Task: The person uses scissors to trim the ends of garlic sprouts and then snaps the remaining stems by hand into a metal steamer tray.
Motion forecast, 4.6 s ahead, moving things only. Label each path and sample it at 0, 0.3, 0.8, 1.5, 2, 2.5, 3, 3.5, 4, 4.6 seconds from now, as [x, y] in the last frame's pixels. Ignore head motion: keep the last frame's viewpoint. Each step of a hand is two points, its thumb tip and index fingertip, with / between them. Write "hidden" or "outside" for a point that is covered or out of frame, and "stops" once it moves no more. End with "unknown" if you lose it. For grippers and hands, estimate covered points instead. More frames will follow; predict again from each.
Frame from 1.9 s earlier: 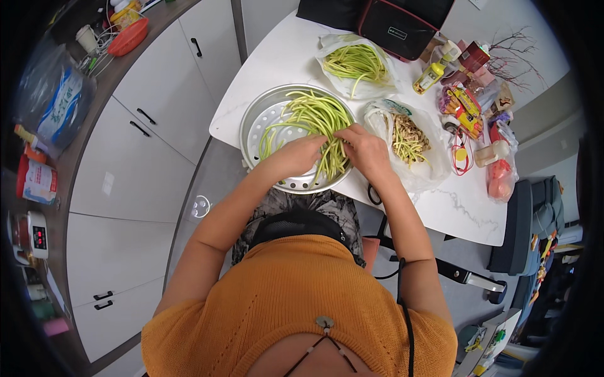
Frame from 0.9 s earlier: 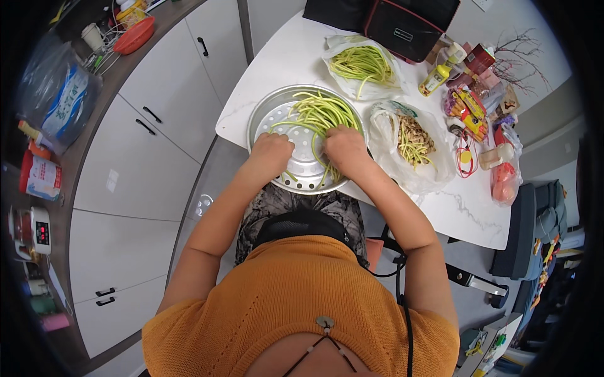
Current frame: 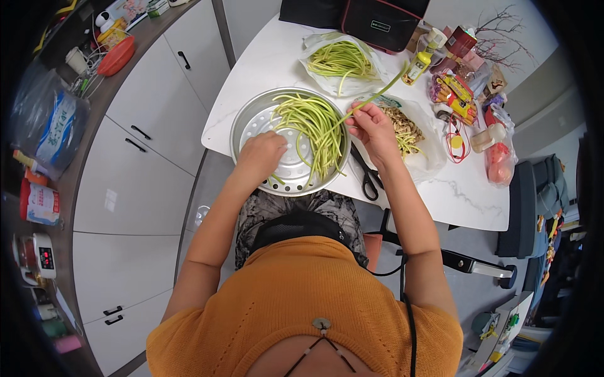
green garlic sprout: [366, 102] [371, 107] [337, 121] [350, 137] [350, 148] [346, 139] [344, 148] [347, 145] [348, 150] [348, 152]
left hand: [285, 149]/[284, 146] [321, 138]/[326, 137] [316, 133]/[319, 121] [327, 142]/[331, 139] [336, 156]/[340, 155] [329, 152]/[334, 148] [332, 152]/[336, 150] [326, 151]/[332, 147] [330, 157]/[335, 153] [330, 155]/[334, 151]
right hand: [356, 111]/[351, 106] [356, 124]/[348, 117] [349, 137]/[347, 133] [358, 158]/[353, 131] [353, 152]/[349, 141] [353, 143]/[347, 129] [357, 146]/[344, 143] [361, 158]/[346, 136] [354, 153]/[347, 141] [361, 149]/[345, 147]

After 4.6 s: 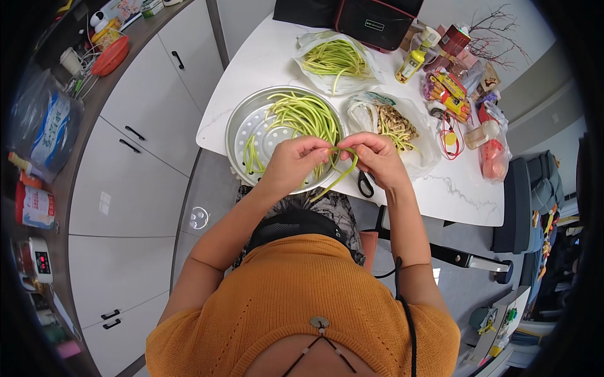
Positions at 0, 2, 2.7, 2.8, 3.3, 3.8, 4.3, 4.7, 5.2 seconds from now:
green garlic sprout: [343, 149] [286, 125] [317, 136] [318, 137] [299, 145] [318, 146] [339, 149] [329, 157] [272, 131]
left hand: [326, 153]/[330, 149] [274, 111]/[281, 111] [305, 124]/[309, 123] [304, 125]/[308, 123] [284, 127]/[288, 123] [305, 151]/[309, 142] [331, 163]/[334, 159] [325, 152]/[330, 148] [271, 138]/[273, 133]
right hand: [356, 146]/[341, 144] [393, 131]/[397, 135] [340, 154]/[344, 150] [343, 153]/[348, 150] [320, 162]/[323, 160] [335, 150]/[334, 144] [349, 143]/[350, 141] [343, 142]/[345, 139] [401, 131]/[402, 123]

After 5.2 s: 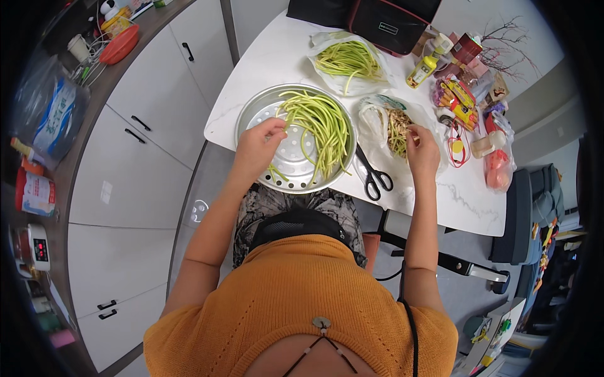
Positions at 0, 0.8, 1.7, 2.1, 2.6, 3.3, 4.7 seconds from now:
green garlic sprout: hidden hidden [353, 80] [323, 118] [303, 128] [330, 132] [341, 150]
left hand: [281, 136]/[283, 131] [276, 150]/[283, 150] [291, 131]/[293, 124] [313, 127]/[321, 124] [308, 134]/[318, 131] [326, 158]/[329, 155] [333, 151]/[335, 152]
right hand: [410, 136]/[412, 128] [340, 146]/[348, 143] [391, 114]/[386, 117] [355, 148]/[357, 143] [357, 160]/[361, 148] [353, 154]/[355, 150] [349, 161]/[350, 156]

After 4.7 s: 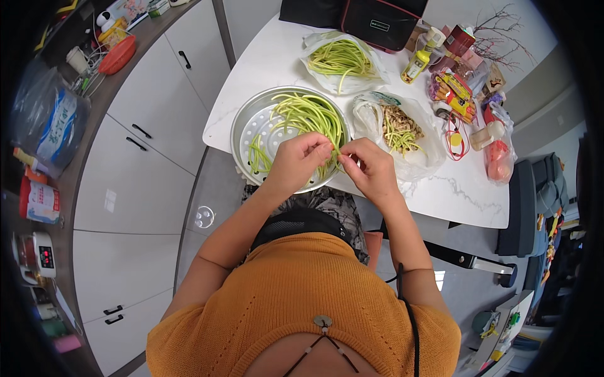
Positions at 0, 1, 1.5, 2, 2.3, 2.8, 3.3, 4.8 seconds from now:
green garlic sprout: [335, 148] [342, 149] [345, 158] [334, 145] [327, 140] [336, 145] [338, 147] [332, 173]
left hand: [327, 149]/[329, 150] [326, 156]/[328, 150] [331, 166]/[331, 162] [318, 155]/[319, 152] [312, 143]/[314, 138] [321, 150]/[324, 147] [326, 154]/[327, 151] [330, 153]/[330, 154]
right hand: [343, 159]/[344, 153] [357, 160]/[348, 141] [360, 151]/[354, 143] [364, 147]/[362, 135] [359, 160]/[354, 144] [347, 173]/[343, 140] [349, 162]/[346, 137] [347, 156]/[345, 150]

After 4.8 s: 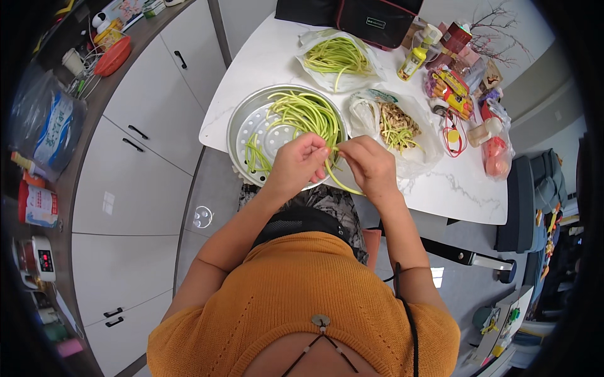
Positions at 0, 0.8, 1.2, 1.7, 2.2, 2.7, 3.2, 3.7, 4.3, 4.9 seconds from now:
green garlic sprout: [329, 171] [306, 143] [312, 147] [321, 141] [313, 162] [273, 140] hidden hidden hidden hidden
green garlic sprout: hidden hidden hidden hidden hidden hidden hidden hidden [325, 114] [337, 105]
left hand: [327, 150]/[327, 151] [284, 118]/[287, 120] [301, 127]/[302, 126] [303, 135]/[302, 130] [323, 163]/[323, 163] [285, 144]/[284, 141] [255, 148]/[256, 148] [262, 149]/[271, 148] [262, 152]/[267, 155] [273, 152]/[277, 149]
right hand: [344, 153]/[342, 147] [391, 133]/[393, 122] [341, 160]/[342, 151] [351, 150]/[352, 145] [358, 138]/[356, 131] [395, 130]/[400, 116] [339, 146]/[336, 134] [330, 136]/[330, 130] [364, 98]/[359, 100] [400, 90]/[393, 88]

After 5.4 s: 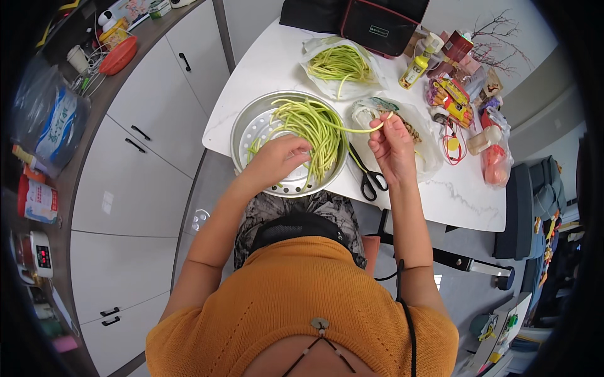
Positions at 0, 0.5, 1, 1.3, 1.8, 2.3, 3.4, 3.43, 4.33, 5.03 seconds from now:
green garlic sprout: [342, 129] [322, 144] [315, 148] [319, 147] [343, 154] [349, 150] [349, 160] [349, 160] [347, 166] [332, 152]
left hand: [305, 158]/[310, 149] [296, 134]/[304, 132] [307, 139]/[313, 139] [307, 139]/[312, 140] [329, 155]/[334, 157] [330, 158]/[336, 166] [330, 161]/[336, 167] [330, 161]/[336, 167] [329, 160]/[335, 167] [312, 142]/[313, 152]
right hand: [390, 120]/[382, 118] [373, 133]/[371, 124] [350, 155]/[346, 148] [352, 156]/[351, 148] [360, 148]/[355, 142] [352, 161]/[345, 142] [359, 153]/[352, 147] [359, 154]/[351, 146] [358, 158]/[352, 155] [354, 162]/[355, 157]

